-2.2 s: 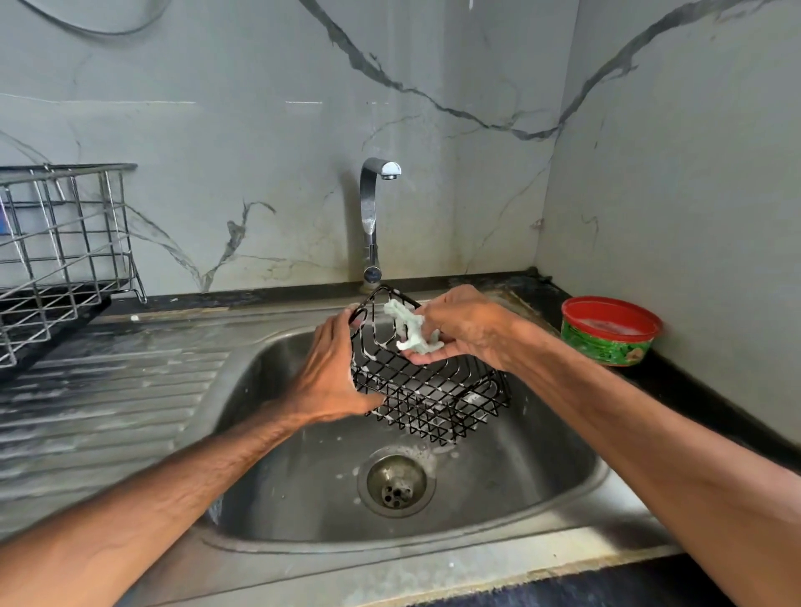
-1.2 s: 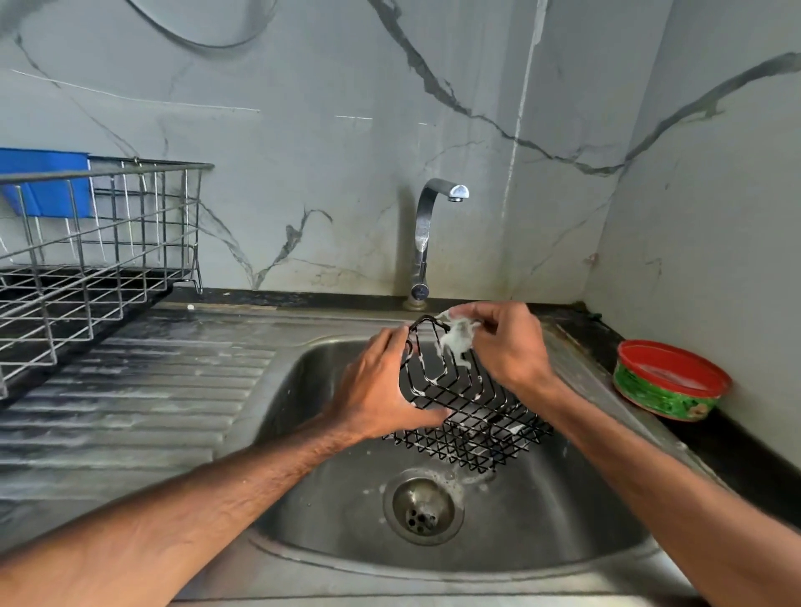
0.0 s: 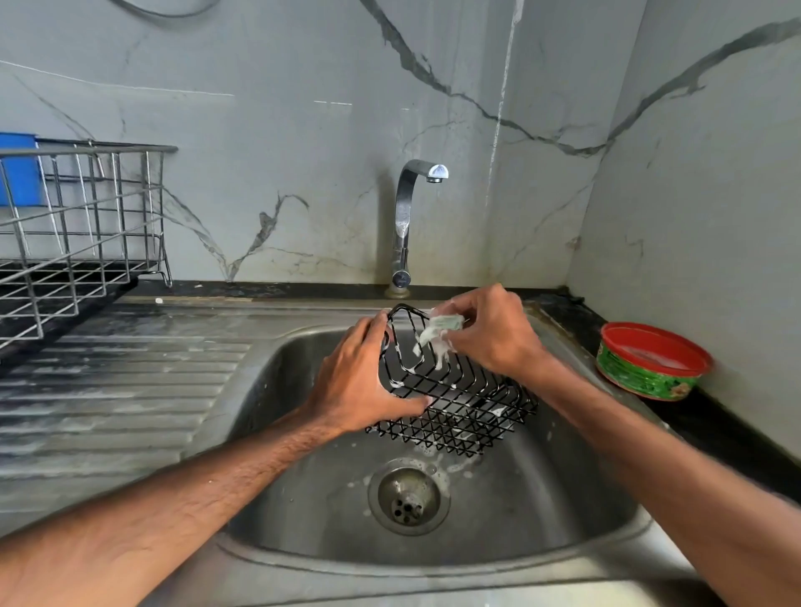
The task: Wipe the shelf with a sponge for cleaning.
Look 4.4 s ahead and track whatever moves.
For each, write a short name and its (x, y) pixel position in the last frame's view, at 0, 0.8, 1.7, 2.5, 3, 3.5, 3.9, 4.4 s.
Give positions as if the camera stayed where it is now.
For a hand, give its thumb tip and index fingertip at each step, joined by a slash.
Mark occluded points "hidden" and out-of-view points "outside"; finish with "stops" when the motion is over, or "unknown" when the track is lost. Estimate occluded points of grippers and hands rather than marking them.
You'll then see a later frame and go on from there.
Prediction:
soapy pale green sponge: (439, 333) (410, 314) (459, 337) (424, 335) (442, 357) (459, 348) (446, 348) (445, 355)
right hand: (446, 335)/(438, 318) (437, 317)/(411, 298) (476, 337)/(456, 332) (441, 337)/(410, 335) (464, 353)/(441, 349) (491, 343)/(477, 325) (456, 336)/(456, 324) (453, 349)/(442, 344)

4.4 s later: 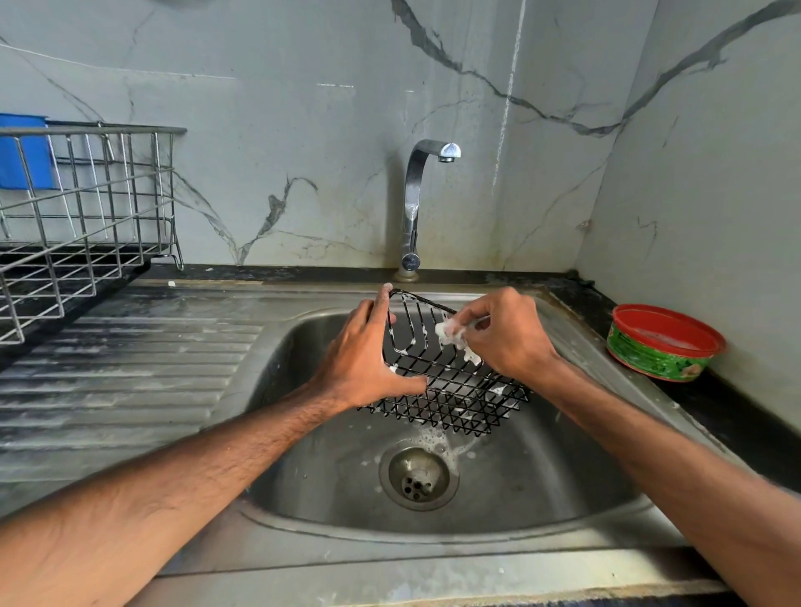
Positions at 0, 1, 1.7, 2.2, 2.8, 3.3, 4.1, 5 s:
black wire shelf basket: (447, 368) (440, 366) (439, 368) (448, 366) (443, 369) (436, 377) (429, 386) (421, 385)
soapy pale green sponge: (456, 337) (452, 341) (444, 342) (477, 339) (492, 334) (476, 339) (474, 338) (441, 336)
left hand: (433, 386)/(383, 282) (430, 380)/(374, 284) (430, 385)/(376, 281) (426, 384)/(374, 282) (417, 385)/(371, 285) (412, 403)/(383, 313) (407, 406)/(407, 315) (448, 403)/(429, 320)
right hand: (464, 331)/(452, 326) (465, 343)/(450, 333) (457, 335)/(435, 330) (500, 331)/(479, 326) (520, 336)/(501, 326) (503, 335)/(483, 327) (502, 337)/(482, 328) (464, 351)/(441, 350)

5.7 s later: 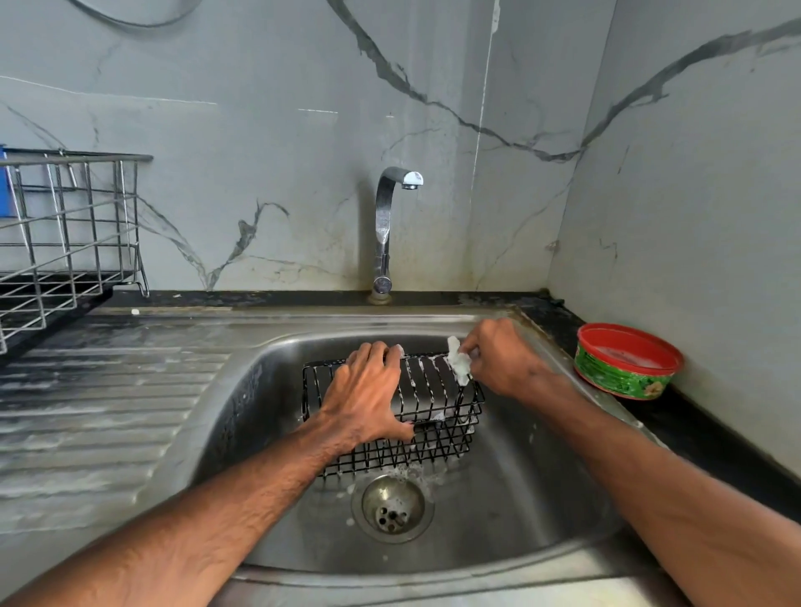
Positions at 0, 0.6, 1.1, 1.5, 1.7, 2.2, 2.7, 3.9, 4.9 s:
black wire shelf basket: (392, 411) (383, 410) (386, 411) (385, 411) (385, 412) (384, 410) (387, 407) (403, 380) (394, 387)
soapy pale green sponge: (459, 360) (408, 384) (454, 388) (460, 380) (445, 383) (456, 377) (476, 376) (475, 321) (471, 337)
right hand: (482, 364)/(465, 354) (425, 387)/(410, 371) (477, 383)/(471, 380) (487, 374)/(473, 366) (458, 376)/(443, 363) (483, 371)/(467, 365) (488, 371)/(471, 361) (485, 317)/(489, 297) (468, 337)/(470, 313)

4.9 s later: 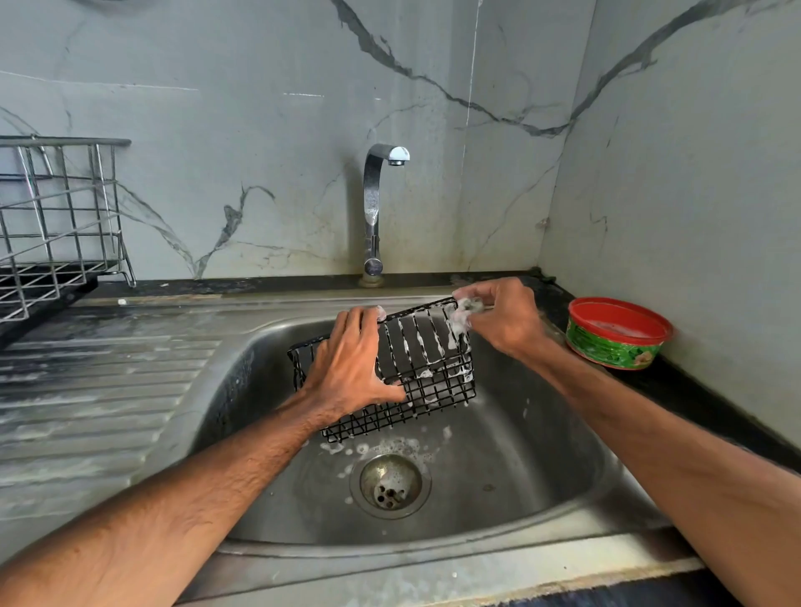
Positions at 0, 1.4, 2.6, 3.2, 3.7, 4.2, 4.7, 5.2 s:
black wire shelf basket: (388, 368) (393, 354) (443, 391) (443, 389) stops
soapy pale green sponge: (463, 315) (471, 302) (437, 308) (462, 285) (398, 313) (459, 302) (412, 330) (448, 320)
left hand: (409, 395)/(372, 312) (412, 356)/(358, 303) (430, 347)/(371, 341) (417, 339)/(382, 337) (412, 336)/(378, 334) (407, 337)/(377, 332) (406, 323)/(378, 330) (405, 325)/(385, 332)
right hand: (460, 316)/(461, 292) (487, 314)/(476, 295) (453, 318)/(438, 292) (479, 291)/(463, 272) (408, 336)/(393, 335) (477, 310)/(458, 301) (421, 334)/(411, 341) (460, 321)/(448, 313)

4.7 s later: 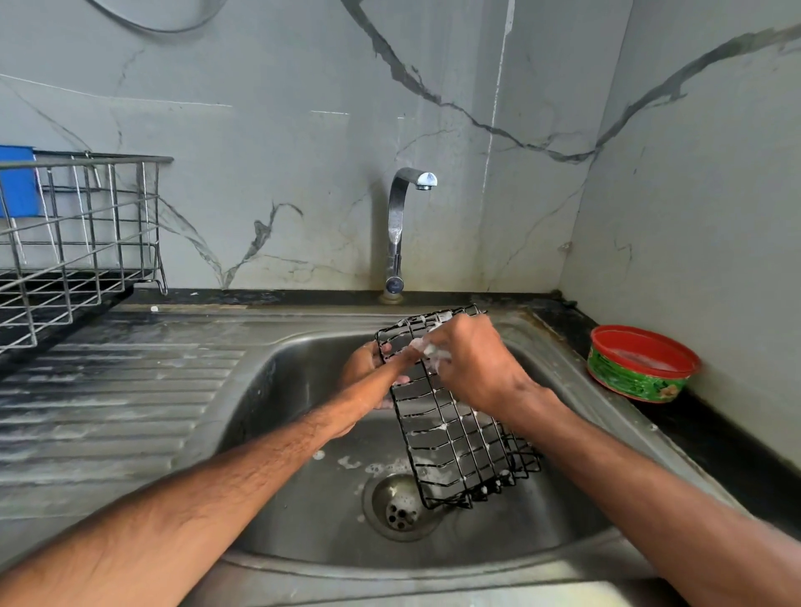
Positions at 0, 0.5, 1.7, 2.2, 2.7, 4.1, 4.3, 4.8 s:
black wire shelf basket: (456, 408) (457, 406) (448, 407) (450, 407) (450, 406) (443, 404) stops
soapy pale green sponge: (432, 350) (468, 342) (481, 371) (433, 397) (465, 352) (442, 425) (442, 407) (473, 474)
left hand: (426, 343)/(397, 348) (425, 345)/(404, 350) (419, 335)/(398, 361) (417, 333)/(395, 361) (419, 336)/(399, 357) (411, 332)/(390, 359) stops
right hand: (441, 355)/(431, 361) (480, 344)/(468, 335) (478, 365)/(479, 359) (439, 397)/(434, 392) (490, 342)/(477, 335) (449, 430)/(438, 427) (448, 414)/(432, 398) (486, 474)/(474, 464)

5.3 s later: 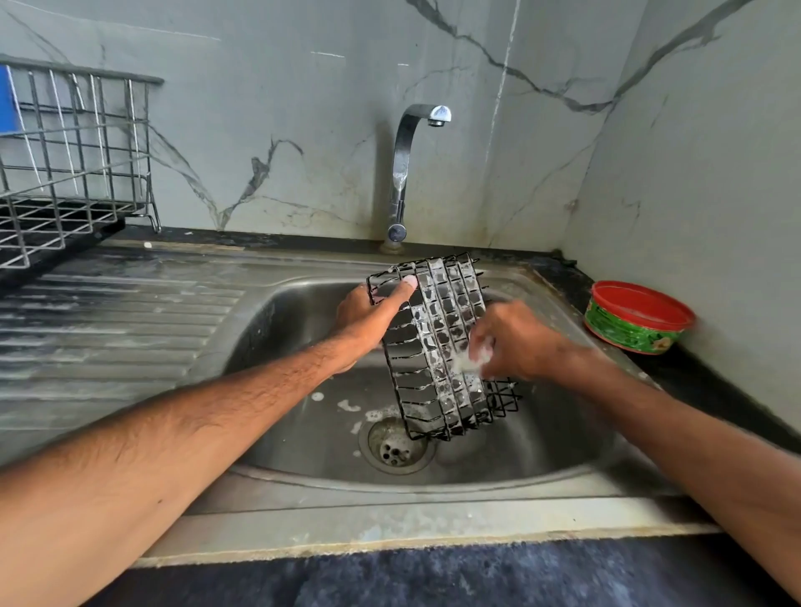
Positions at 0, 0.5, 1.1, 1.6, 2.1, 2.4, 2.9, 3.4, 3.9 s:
black wire shelf basket: (442, 348) (440, 345) (435, 345) (432, 344) (441, 344) (441, 340) (438, 330) (445, 328) (451, 339)
soapy pale green sponge: (472, 359) (480, 333) (499, 417) (428, 415) (476, 335) (492, 281) (482, 300) (491, 294) (485, 278)
left hand: (414, 279)/(413, 297) (419, 281)/(401, 300) (414, 283)/(399, 302) (414, 278)/(399, 312) (420, 282)/(387, 295) (425, 290)/(393, 269) (394, 295)/(386, 241) (477, 331)/(392, 241) (485, 337)/(418, 247)
right hand: (479, 366)/(469, 355) (499, 326)/(489, 326) (512, 427)/(513, 407) (431, 425)/(433, 416) (491, 332)/(487, 325) (500, 281)/(501, 260) (491, 288)/(483, 283) (501, 283)/(490, 282) (496, 270)/(485, 264)

